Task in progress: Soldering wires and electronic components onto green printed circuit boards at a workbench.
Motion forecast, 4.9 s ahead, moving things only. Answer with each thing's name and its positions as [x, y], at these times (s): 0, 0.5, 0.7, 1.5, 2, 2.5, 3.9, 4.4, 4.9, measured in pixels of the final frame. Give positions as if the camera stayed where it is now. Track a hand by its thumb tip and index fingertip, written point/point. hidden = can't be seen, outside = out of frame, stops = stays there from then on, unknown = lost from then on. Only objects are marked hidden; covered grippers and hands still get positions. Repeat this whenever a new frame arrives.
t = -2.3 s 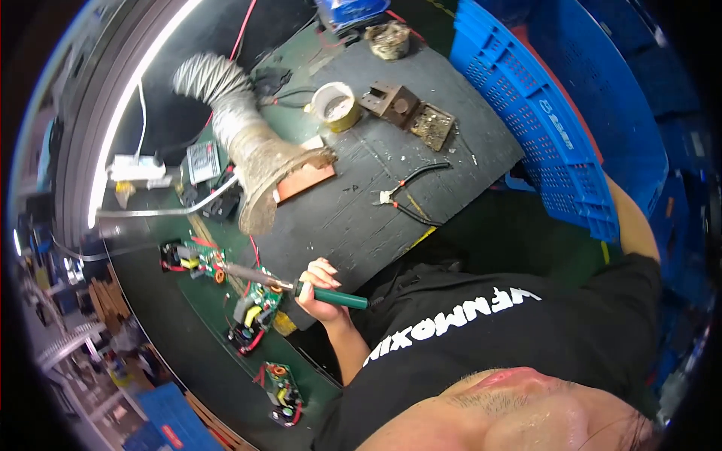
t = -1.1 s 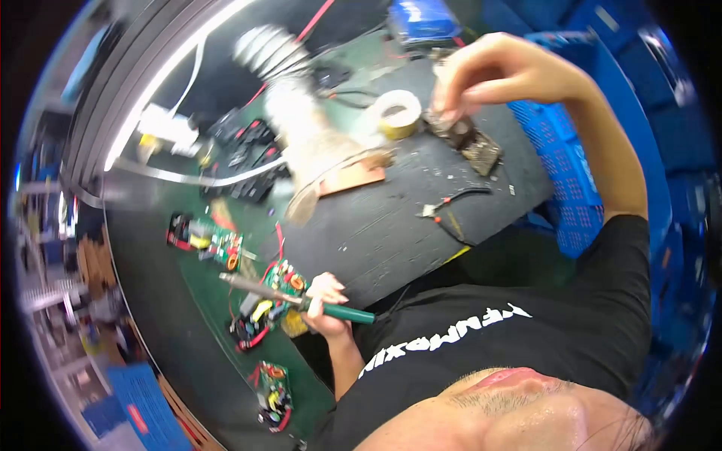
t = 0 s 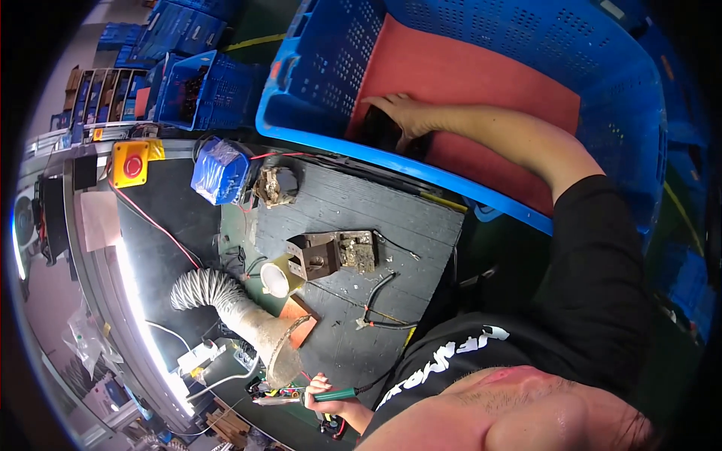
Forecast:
green-handled soldering iron: [307, 398] [303, 396] [308, 399] [348, 420] [360, 429] [361, 427] [353, 430] [344, 415] [343, 386]
bunch of black plastic panels: [380, 126] [389, 124] [388, 103] [268, 360] [225, 309] hidden hidden hidden hidden
black vented socket panel: hidden hidden hidden hidden hidden [229, 384] [311, 372] stops
left hand: [308, 394]/[321, 392] [301, 394]/[316, 392] [308, 396]/[323, 395] [354, 415]/[366, 410] [364, 427]/[374, 423] [367, 429]/[378, 424] [361, 429]/[371, 425] [350, 418]/[365, 410] [326, 397]/[326, 395]
right hand: [402, 149]/[366, 105] [409, 128]/[382, 103] [413, 110]/[378, 89] [254, 351]/[214, 369] [216, 308]/[198, 312] [208, 362]/[197, 359] [311, 346]/[314, 338] [372, 407]/[353, 413] [370, 410]/[355, 378]

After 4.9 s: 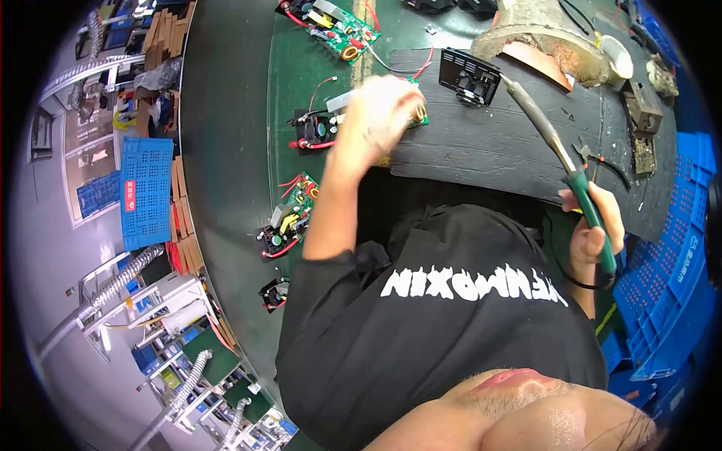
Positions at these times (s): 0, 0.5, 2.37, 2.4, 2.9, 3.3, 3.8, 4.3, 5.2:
green-handled soldering iron: [565, 161] [579, 182] [547, 165] [547, 165] [552, 165] [557, 168] [554, 167] [552, 165] [563, 164]
silver solder wire: [382, 64] [388, 44] [398, 110] [398, 110] [392, 114] [396, 114] [400, 109] stops
left hand: [424, 107]/[421, 105] [385, 57]/[383, 54] [459, 131]/[459, 126] [459, 131]/[459, 126] [453, 134]/[452, 126] [455, 134]/[456, 127] [462, 130]/[461, 122] [461, 129]/[460, 122] [462, 125]/[462, 115]
right hand: [598, 234]/[587, 181] [611, 246]/[601, 201] [593, 195]/[571, 172] [593, 195]/[571, 172] [596, 195]/[574, 171] [600, 198]/[578, 174] unknown

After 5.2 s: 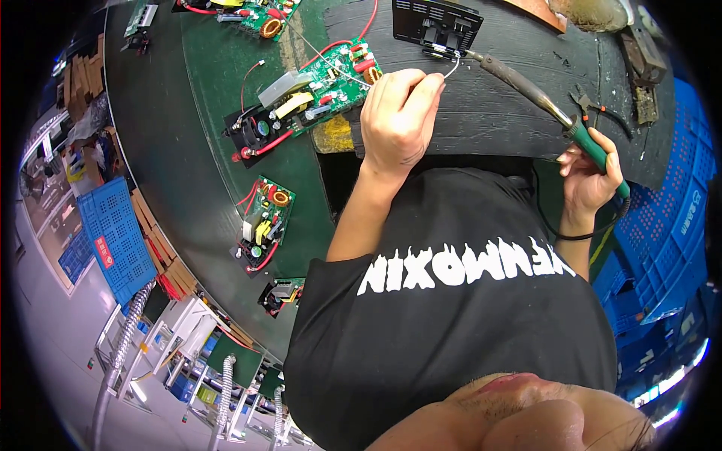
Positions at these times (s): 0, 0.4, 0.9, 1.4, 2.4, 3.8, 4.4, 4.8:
green-handled soldering iron: [561, 117] [560, 115] [557, 116] [557, 116] [580, 122] [576, 140] [574, 140] [569, 137]
silver solder wire: [352, 78] [354, 77] [355, 76] [310, 95] [234, 55] [231, 58] [345, 43] [345, 43]
green circuit board with red wires: [306, 96] [306, 96] [306, 96] [306, 96] [306, 96] [331, 109] [323, 113] [323, 111]
left hand: [437, 86]/[437, 76] [442, 83]/[439, 73] [440, 81]/[440, 71] [401, 97]/[396, 88] [319, 39]/[317, 31] [353, 70]/[355, 58] [428, 85]/[429, 76] [430, 83]/[426, 78]
right hand: [615, 158]/[588, 126] [615, 154]/[588, 124] [612, 152]/[583, 122] [613, 153]/[584, 123] [628, 166]/[605, 132] [617, 190]/[600, 151] [618, 186]/[599, 151] [615, 177]/[593, 145]

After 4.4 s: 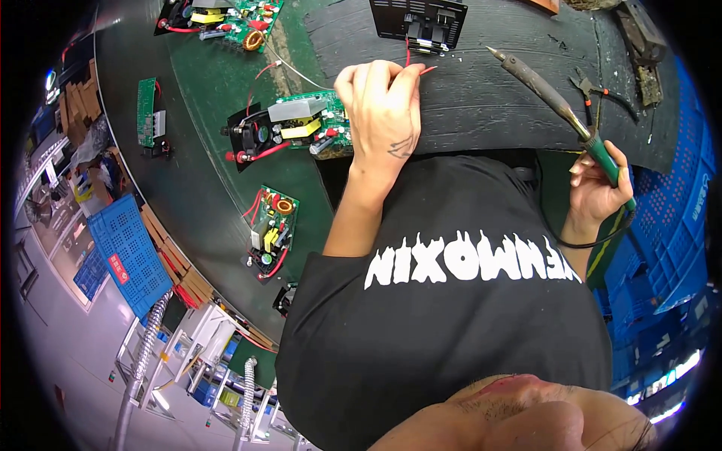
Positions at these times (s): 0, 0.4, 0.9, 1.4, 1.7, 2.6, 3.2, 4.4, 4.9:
green-handled soldering iron: [579, 126] [573, 124] [561, 121] [555, 118] hidden hidden [555, 115] [546, 114] [546, 114]
left hand: [419, 82]/[420, 71] [421, 80]/[416, 75] [436, 76]/[432, 72] stops
right hand: [627, 173]/[605, 138] [623, 164]/[599, 131] [616, 155]/[588, 125] [613, 148]/[583, 120] unknown

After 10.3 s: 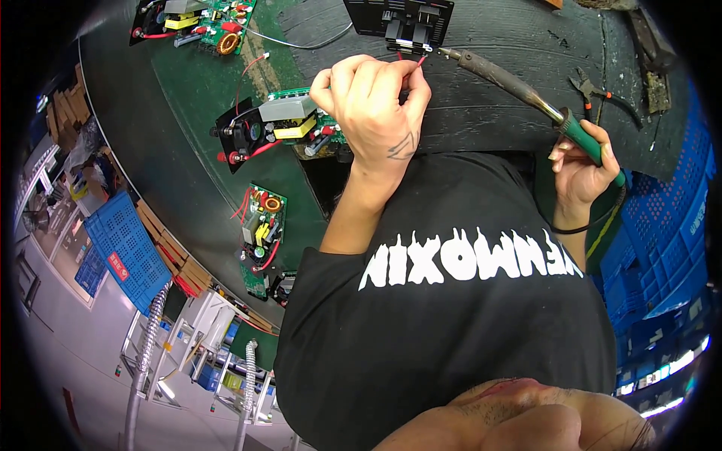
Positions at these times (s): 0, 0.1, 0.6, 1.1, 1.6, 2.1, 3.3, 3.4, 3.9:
green-handled soldering iron: [554, 114] [554, 113] [557, 114] [565, 115] [573, 116] [581, 101] [584, 131] [585, 132] [579, 129]
black vented socket panel: [400, 20] [400, 20] [400, 20] [400, 20] [400, 20] [400, 20] [407, 36] [409, 35] [416, 39]
green circuit board with red wires: [305, 120] [305, 120] [305, 120] [308, 121] [311, 121] [311, 122] [307, 136] [306, 134] [311, 138]
left hand: [417, 71]/[413, 70] [416, 71]/[412, 68] [414, 78]/[402, 71] [415, 89]/[406, 73] [422, 100]/[420, 94] [425, 105]/[426, 97] [435, 95]/[422, 95] [436, 93]/[423, 93] [434, 82]/[428, 83]

